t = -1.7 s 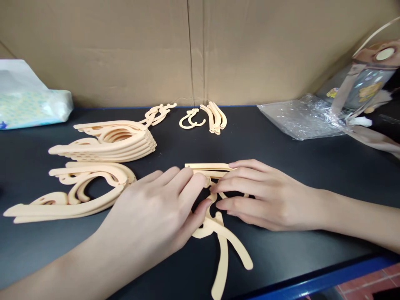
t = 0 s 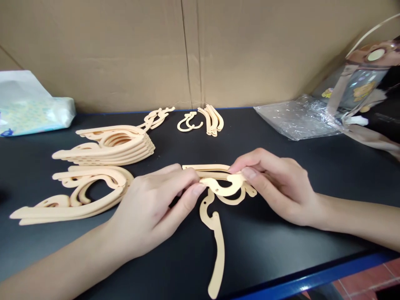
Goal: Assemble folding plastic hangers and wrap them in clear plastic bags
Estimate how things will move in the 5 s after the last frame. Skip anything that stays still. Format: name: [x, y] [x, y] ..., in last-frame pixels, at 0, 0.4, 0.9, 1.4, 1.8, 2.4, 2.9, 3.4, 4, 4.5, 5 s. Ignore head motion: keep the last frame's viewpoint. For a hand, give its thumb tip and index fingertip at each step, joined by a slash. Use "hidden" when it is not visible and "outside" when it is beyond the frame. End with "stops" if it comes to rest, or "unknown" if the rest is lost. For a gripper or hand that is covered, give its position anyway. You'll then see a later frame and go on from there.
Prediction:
peach plastic hanger hook: [225, 201] [225, 201] [225, 201] [223, 206] [216, 213] [217, 206] [223, 207] [226, 207] [220, 199] [221, 204] [217, 176]
flat notched hanger extension: [241, 178] [239, 188] [258, 166] [242, 164] [242, 164] [241, 165] [242, 165] [241, 163] [241, 163] [244, 155] [221, 198]
flat notched hanger extension: [218, 233] [218, 233] [218, 233] [218, 233] [220, 235] [228, 231] [249, 259] [224, 242] [215, 216] [216, 220] [216, 220]
left hand: [199, 184]/[194, 199] [210, 205]/[209, 204] [213, 207]/[221, 195] [186, 202]/[220, 197] [193, 208]/[206, 203] [199, 205]/[207, 197] [202, 210]/[215, 201] [221, 243]/[208, 238] [214, 227]/[214, 213] [205, 219]/[216, 218] [185, 195]/[227, 184]
right hand: [242, 171]/[230, 174] [235, 178]/[230, 179] [238, 160]/[255, 172] [233, 161]/[243, 173] [232, 162]/[243, 174] [231, 162]/[242, 173] [231, 162]/[241, 173] [231, 160]/[243, 173] [232, 160]/[244, 172] [237, 148]/[251, 163] [227, 193]/[224, 195]

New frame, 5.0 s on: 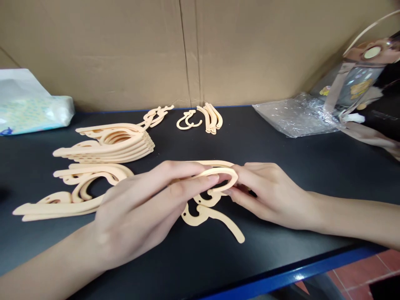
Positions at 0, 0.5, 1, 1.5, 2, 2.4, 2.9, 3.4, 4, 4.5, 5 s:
peach plastic hanger hook: [216, 171] [225, 172] [221, 171] [243, 173] [239, 164] [239, 161] [232, 156] [222, 169] [228, 158] [225, 156] [228, 153]
flat notched hanger extension: [220, 193] [225, 199] stops
left hand: [184, 190]/[225, 178] [200, 196]/[230, 179] [199, 186]/[210, 178] [211, 193]/[205, 205] [216, 198]/[218, 191] [214, 199]/[225, 198] [211, 194]/[219, 189] [213, 196]/[209, 195] [218, 208]/[237, 173] [218, 217]/[234, 167] [218, 217]/[232, 164]
right hand: [225, 188]/[223, 190] [232, 174]/[219, 176] [230, 169]/[225, 169] [227, 181]/[214, 190] [229, 161]/[225, 184] [225, 172]/[214, 182] [229, 188]/[211, 179] [225, 203]/[218, 200] [226, 199]/[222, 202] [224, 200]/[216, 196] [224, 187]/[218, 189]

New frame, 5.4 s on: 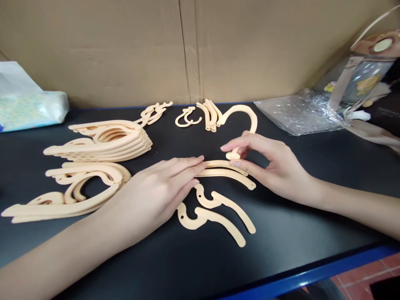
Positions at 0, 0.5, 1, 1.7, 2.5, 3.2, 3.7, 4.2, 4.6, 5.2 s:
peach plastic hanger hook: [253, 125] [243, 133] [238, 137] [236, 133] [241, 129] [244, 134] [234, 151] [233, 139] [227, 147] [225, 150]
curved slotted hanger arm: [221, 172] [219, 172] [222, 182] [223, 182] [228, 191] [227, 194] [229, 208] [200, 187] [199, 185] [198, 184]
left hand: [197, 183]/[207, 165] [190, 180]/[196, 173] [202, 185]/[198, 179] [198, 178]/[195, 181] [202, 192]/[208, 187] [208, 195]/[208, 187] [219, 207]/[211, 209] [199, 190]/[197, 194] [205, 189]/[197, 191] [199, 188]/[197, 195]
right hand: [232, 161]/[223, 152] [227, 165]/[222, 164] [228, 166]/[220, 167] [234, 164]/[223, 165] [233, 161]/[225, 157] [235, 170]/[221, 171] [229, 195]/[213, 194] [231, 168]/[219, 157] [229, 175]/[224, 172] [229, 179]/[226, 178]

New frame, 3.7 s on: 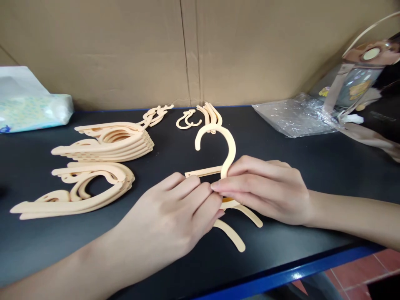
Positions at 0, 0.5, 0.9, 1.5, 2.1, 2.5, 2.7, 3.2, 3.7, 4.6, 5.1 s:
peach plastic hanger hook: [231, 151] [230, 141] [226, 148] [223, 151] [222, 150] [221, 151] [221, 149] [217, 153] [217, 153] [213, 161] [213, 162]
curved slotted hanger arm: [227, 205] [199, 185] [199, 183] [198, 182] [199, 183] [200, 185] [201, 187] [202, 193] [200, 190] [204, 194] [205, 197]
left hand: [218, 204]/[210, 206] [199, 188]/[197, 192] [204, 187]/[197, 189] [199, 186]/[197, 193] [198, 189]/[197, 196] [199, 190]/[197, 198] [198, 190]/[201, 195] [201, 196]/[199, 201] [199, 195]/[195, 202] [202, 198]/[205, 198] [202, 200]/[206, 203]
right hand: [227, 192]/[212, 191] [229, 167]/[218, 157] [227, 174]/[223, 171] [227, 178]/[225, 177] [228, 179]/[229, 178] [228, 175]/[216, 170] [228, 178]/[215, 175] [227, 179]/[214, 177] [227, 182]/[215, 179] [223, 182]/[213, 179] [225, 187]/[216, 183]

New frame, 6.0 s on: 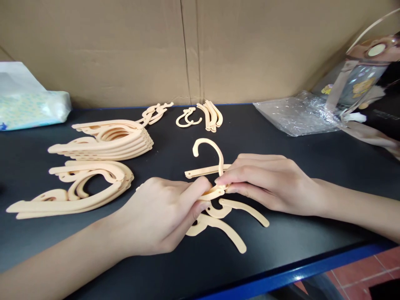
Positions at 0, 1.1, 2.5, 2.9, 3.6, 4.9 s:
peach plastic hanger hook: [219, 155] [228, 148] [187, 127] [198, 131] [208, 140] [215, 149]
curved slotted hanger arm: [204, 196] [203, 189] [172, 166] [169, 180] [169, 181] [167, 184]
curved slotted hanger arm: [214, 169] [214, 169] [227, 166] [228, 182] [243, 169] [230, 181]
left hand: [199, 200]/[201, 205] [201, 194]/[199, 198] [188, 162]/[171, 182] [199, 179]/[189, 172] [198, 174]/[192, 180] [204, 171]/[195, 200]
right hand: [231, 190]/[218, 188] [226, 183]/[216, 185] [230, 163]/[231, 171] [228, 181]/[251, 189] [239, 177]/[234, 168] [219, 188]/[220, 185]

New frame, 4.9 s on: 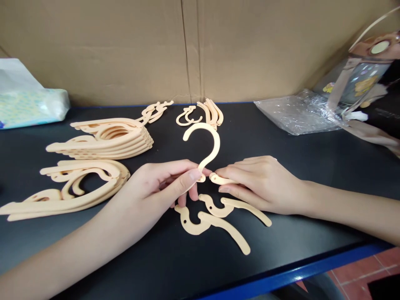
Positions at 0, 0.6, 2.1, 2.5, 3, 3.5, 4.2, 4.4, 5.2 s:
peach plastic hanger hook: [216, 148] [227, 156] [227, 156] [229, 157] [231, 159] [233, 160] [235, 158] [233, 148] [242, 144]
curved slotted hanger arm: [168, 182] [168, 197] [170, 196] [171, 196] [173, 195] [176, 196] [178, 197] [173, 189] [174, 184]
curved slotted hanger arm: [231, 180] [227, 185] [227, 186] [226, 187] [225, 190] [224, 191] [226, 190] [229, 182] [233, 180]
left hand: [205, 170]/[196, 199] [210, 182]/[210, 199] [209, 183]/[213, 193] [209, 182]/[212, 196] [210, 183]/[211, 195] [212, 183]/[207, 199] [212, 182]/[206, 198] [205, 179]/[216, 182] [206, 181]/[216, 176]
right hand: [221, 187]/[221, 184] [219, 192]/[216, 183] [220, 193]/[216, 182] [220, 192]/[215, 182] [219, 193]/[214, 180] [223, 191]/[216, 183] [221, 196]/[215, 185] [220, 189]/[218, 183] [220, 187]/[230, 191]

